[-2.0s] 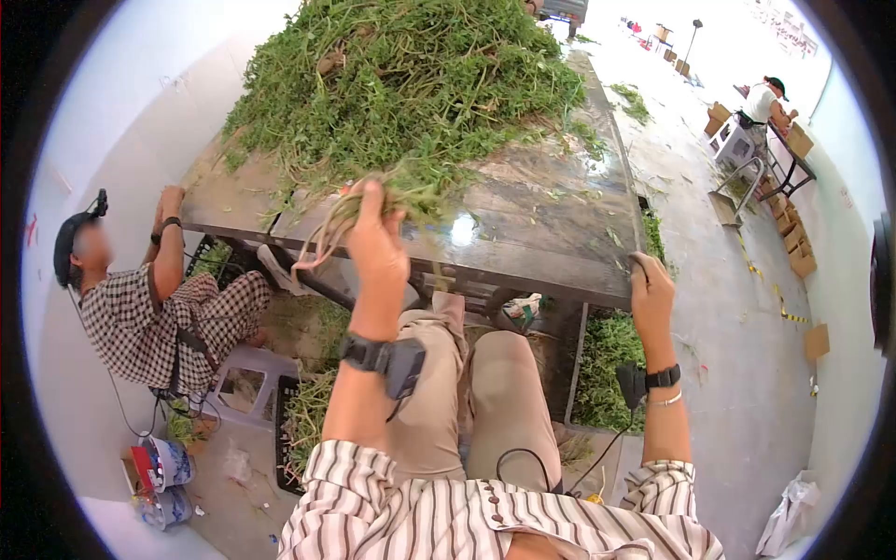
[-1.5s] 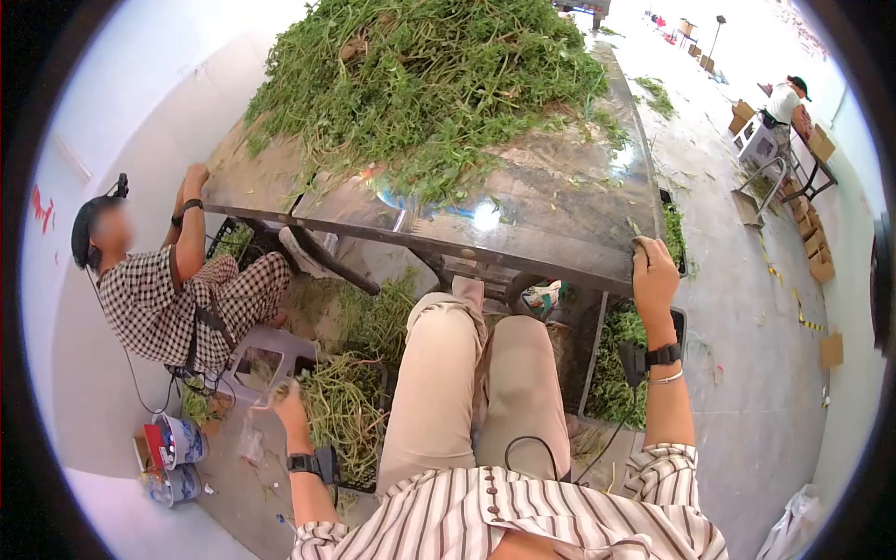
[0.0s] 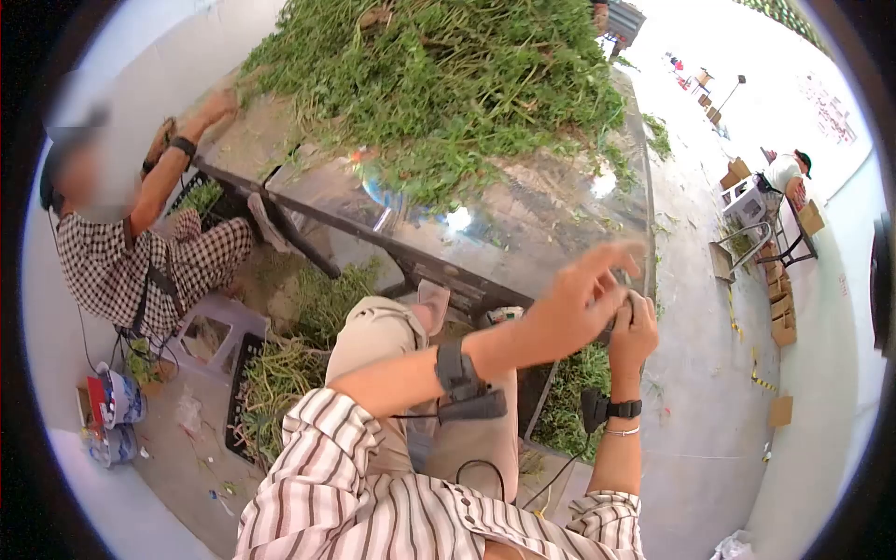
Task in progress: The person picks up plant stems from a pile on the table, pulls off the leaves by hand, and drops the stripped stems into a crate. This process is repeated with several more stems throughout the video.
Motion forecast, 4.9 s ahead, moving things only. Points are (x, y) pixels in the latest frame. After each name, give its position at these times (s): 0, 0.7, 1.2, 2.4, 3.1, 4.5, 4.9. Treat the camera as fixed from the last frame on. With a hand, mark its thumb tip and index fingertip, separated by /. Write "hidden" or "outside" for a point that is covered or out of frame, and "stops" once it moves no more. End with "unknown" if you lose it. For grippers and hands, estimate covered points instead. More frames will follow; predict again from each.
short thin plant stem: hidden hidden hidden hidden (583, 212) (569, 204) (523, 165)
left hand: (619, 290)/(636, 243) (525, 187)/(525, 156) (476, 141)/(474, 120) (281, 159)/(290, 143) (515, 177)/(518, 166) (474, 156)/(479, 147) (520, 163)/(527, 158)
right hand: (630, 305)/(628, 293) (629, 303)/(627, 293) (629, 302)/(626, 292) (536, 158)/(540, 140) (618, 240)/(615, 225) (597, 209)/(594, 197) (543, 175)/(538, 160)

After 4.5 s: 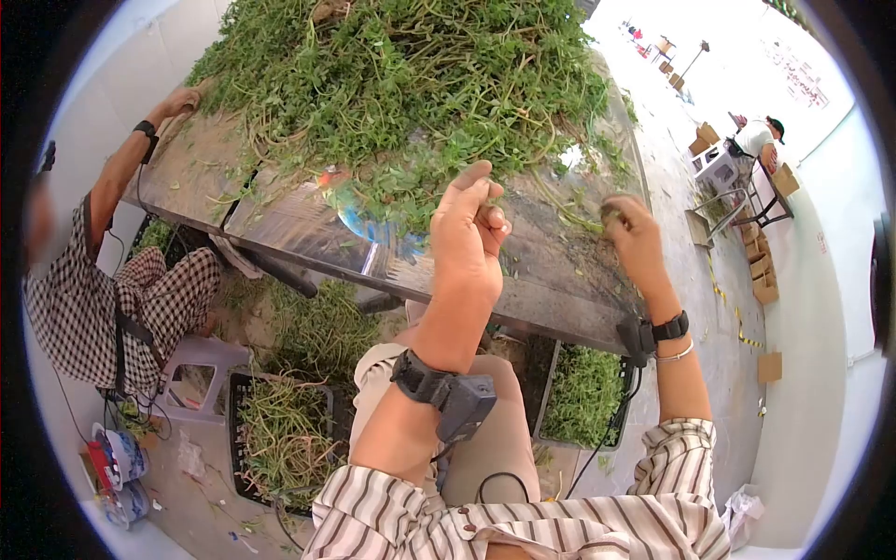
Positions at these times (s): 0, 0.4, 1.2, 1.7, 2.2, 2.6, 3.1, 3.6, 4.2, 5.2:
short thin plant stem: (577, 217) (538, 188) (526, 183) (523, 193) (518, 188) (520, 188) (524, 193) (527, 198) (524, 198) hidden
long branched leafy stem: hidden hidden hidden hidden hidden (579, 172) (649, 162) (576, 205) (574, 213) (531, 196)
left hand: (482, 182)/(482, 166) (539, 189)/(541, 179) (476, 178)/(495, 179) (499, 188)/(515, 190) (481, 185)/(498, 185) (480, 185)/(497, 185) (491, 189)/(507, 190) (497, 192)/(511, 195) (496, 191)/(513, 194) (510, 175)/(517, 170)
right hand: (608, 222)/(604, 208) (560, 199)/(554, 180) (575, 187)/(565, 175) (579, 170)/(573, 172) (550, 191)/(562, 186) (599, 203)/(605, 202) (691, 210)/(689, 213) (611, 231)/(615, 227) (610, 194)/(619, 208) (548, 215)/(558, 216)

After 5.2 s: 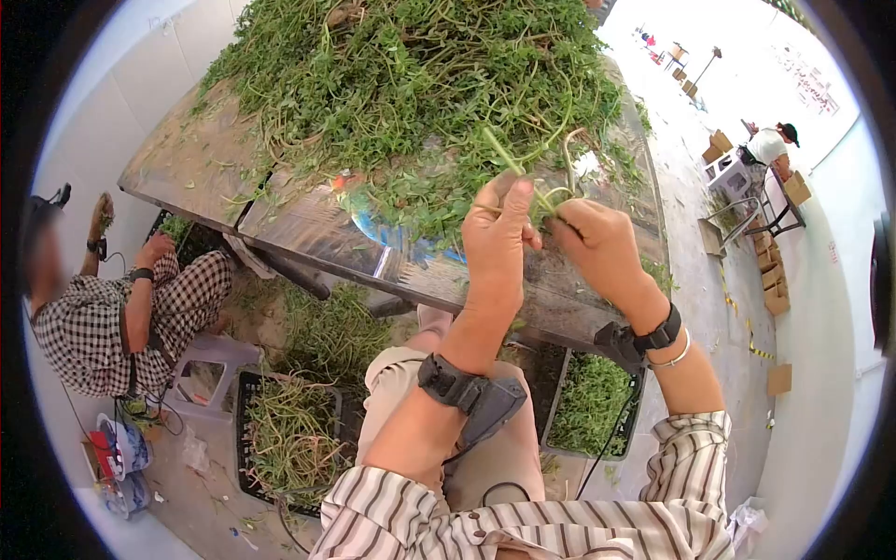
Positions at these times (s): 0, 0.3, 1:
long branched leafy stem: (543, 203) (542, 221) (555, 224)
right hand: (560, 222)/(570, 223) (560, 210)/(557, 198) (583, 178)/(577, 177)

